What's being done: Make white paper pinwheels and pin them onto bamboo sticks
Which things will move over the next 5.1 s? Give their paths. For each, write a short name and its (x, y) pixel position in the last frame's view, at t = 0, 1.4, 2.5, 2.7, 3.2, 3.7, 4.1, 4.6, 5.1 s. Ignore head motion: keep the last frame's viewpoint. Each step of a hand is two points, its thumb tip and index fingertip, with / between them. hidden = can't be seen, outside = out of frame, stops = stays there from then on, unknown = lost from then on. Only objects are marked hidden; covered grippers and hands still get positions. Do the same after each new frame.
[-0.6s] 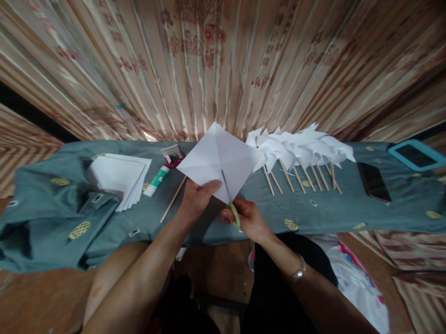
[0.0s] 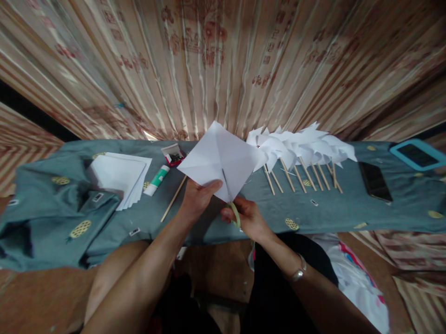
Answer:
creased white paper square: (219, 160) (229, 194) (206, 155) (203, 150) (210, 153) (209, 154) (209, 154) (214, 157) (213, 156)
green-handled scissors: (232, 201) (262, 183) (246, 194) (238, 208) (237, 209) (236, 206) stops
left hand: (224, 182)/(218, 182) (215, 198)/(214, 197) (194, 158)/(190, 151) (189, 155)/(182, 146) (197, 158)/(193, 155) (197, 159)/(193, 155) (196, 159)/(192, 155) (200, 161)/(195, 157) (200, 161)/(196, 159)
right hand: (218, 211)/(224, 213) (245, 192)/(249, 187) (239, 204)/(233, 197) (234, 226)/(227, 216) (233, 225)/(225, 217) (231, 226)/(226, 216) (229, 226)/(226, 215) stops

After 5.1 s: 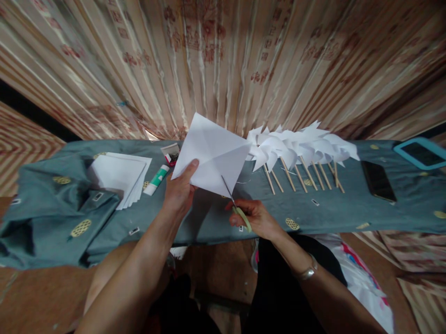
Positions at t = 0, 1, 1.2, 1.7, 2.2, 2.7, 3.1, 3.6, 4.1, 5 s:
creased white paper square: (211, 156) (217, 160) (217, 160) (218, 162) (219, 163) (219, 163) (220, 164) (220, 165) (200, 162) (231, 199)
green-handled scissors: (234, 203) (235, 204) (235, 204) (236, 204) (236, 204) (236, 204) (236, 203) (236, 203) (255, 214) (268, 186)
left hand: (199, 161)/(195, 158) (207, 164)/(201, 163) (206, 164)/(200, 162) (208, 165)/(203, 163) (209, 167)/(204, 166) (209, 167)/(205, 167) (209, 168)/(205, 166) (211, 168)/(206, 167) (190, 164)/(180, 158) (218, 191)/(211, 188)
right hand: (226, 223)/(227, 214) (226, 223)/(226, 212) (226, 221)/(226, 212) (225, 222)/(227, 212) (226, 221)/(228, 211) (225, 221)/(226, 211) (225, 220)/(229, 212) (225, 220)/(227, 213) (252, 228)/(249, 224) (250, 203)/(255, 194)

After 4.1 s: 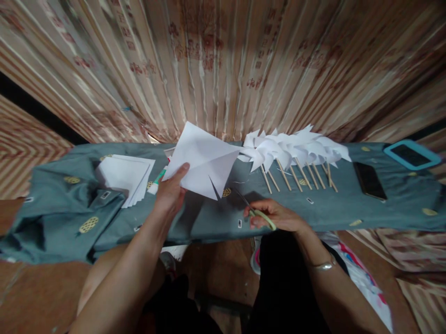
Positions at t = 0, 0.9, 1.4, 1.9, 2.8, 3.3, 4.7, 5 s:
creased white paper square: (201, 161) (230, 195) (235, 162) (213, 164) (218, 166) (220, 166) (202, 155) (196, 150)
green-handled scissors: (252, 210) (263, 183) (271, 166) (247, 168) (250, 172) (252, 172) (231, 199) (229, 205)
left hand: (192, 164)/(183, 158) (218, 188)/(211, 186) (217, 176)/(218, 176) unknown
right hand: (249, 222)/(247, 220) (247, 199)/(252, 191) (252, 169)/(256, 168) (229, 172)/(236, 169) (231, 176)/(238, 175) (235, 178)/(241, 178) (221, 214)/(223, 209) (221, 219)/(223, 217)

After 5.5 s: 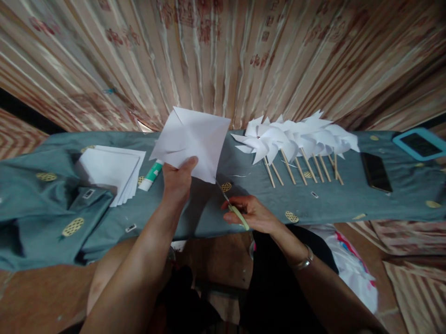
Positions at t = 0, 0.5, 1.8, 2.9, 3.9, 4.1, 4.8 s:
creased white paper square: (193, 145) (197, 147) (200, 147) (202, 146) (200, 145) (203, 148) (205, 149)
left hand: (202, 155)/(193, 156) (205, 158)/(197, 156) (210, 160)/(200, 158) (209, 160)/(200, 156) (208, 160)/(200, 157) (207, 159)/(200, 157) (210, 162)/(203, 160)
right hand: (221, 221)/(223, 214) (220, 216)/(222, 213) (225, 207)/(222, 211) (225, 208)/(222, 212) (222, 213)/(222, 212) stops

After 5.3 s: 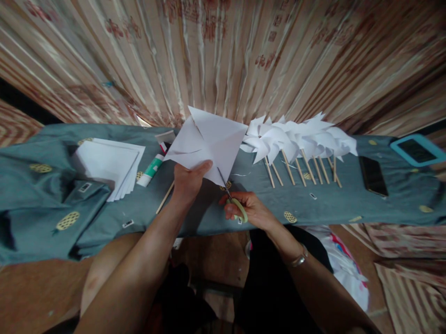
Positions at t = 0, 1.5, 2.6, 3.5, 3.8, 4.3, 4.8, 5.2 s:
creased white paper square: (208, 147) (210, 148) (211, 149) (213, 151) (215, 153) (214, 153) (216, 156) (217, 156)
left hand: (214, 161)/(206, 158) (215, 163)/(210, 160) (218, 164)/(211, 161) (219, 166)/(211, 161) (221, 168)/(213, 163) (221, 168)/(213, 163) (222, 170)/(216, 167) (222, 170)/(216, 167)

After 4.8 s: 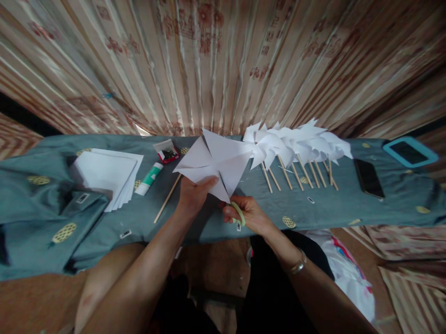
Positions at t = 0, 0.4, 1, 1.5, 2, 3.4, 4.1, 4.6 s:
creased white paper square: (213, 164) (214, 164) (214, 165) (214, 165) (215, 167) (205, 163) (228, 184) (238, 199)
green-handled scissors: (231, 201) (231, 201) (231, 200) (231, 200) (231, 201) (231, 210) (292, 175) (275, 181)
left hand: (219, 178)/(213, 174) (220, 178)/(214, 175) (220, 179)/(215, 176) (220, 179)/(215, 176) (221, 181)/(215, 179) (214, 174)/(205, 168) (230, 197)/(222, 186) (234, 206)/(231, 196)
right hand: (220, 213)/(224, 214) (219, 214)/(223, 214) (219, 213)/(226, 215) (220, 212)/(223, 214) (219, 212)/(222, 214) (222, 220)/(221, 219) (275, 179)/(273, 176) (260, 194)/(261, 186)

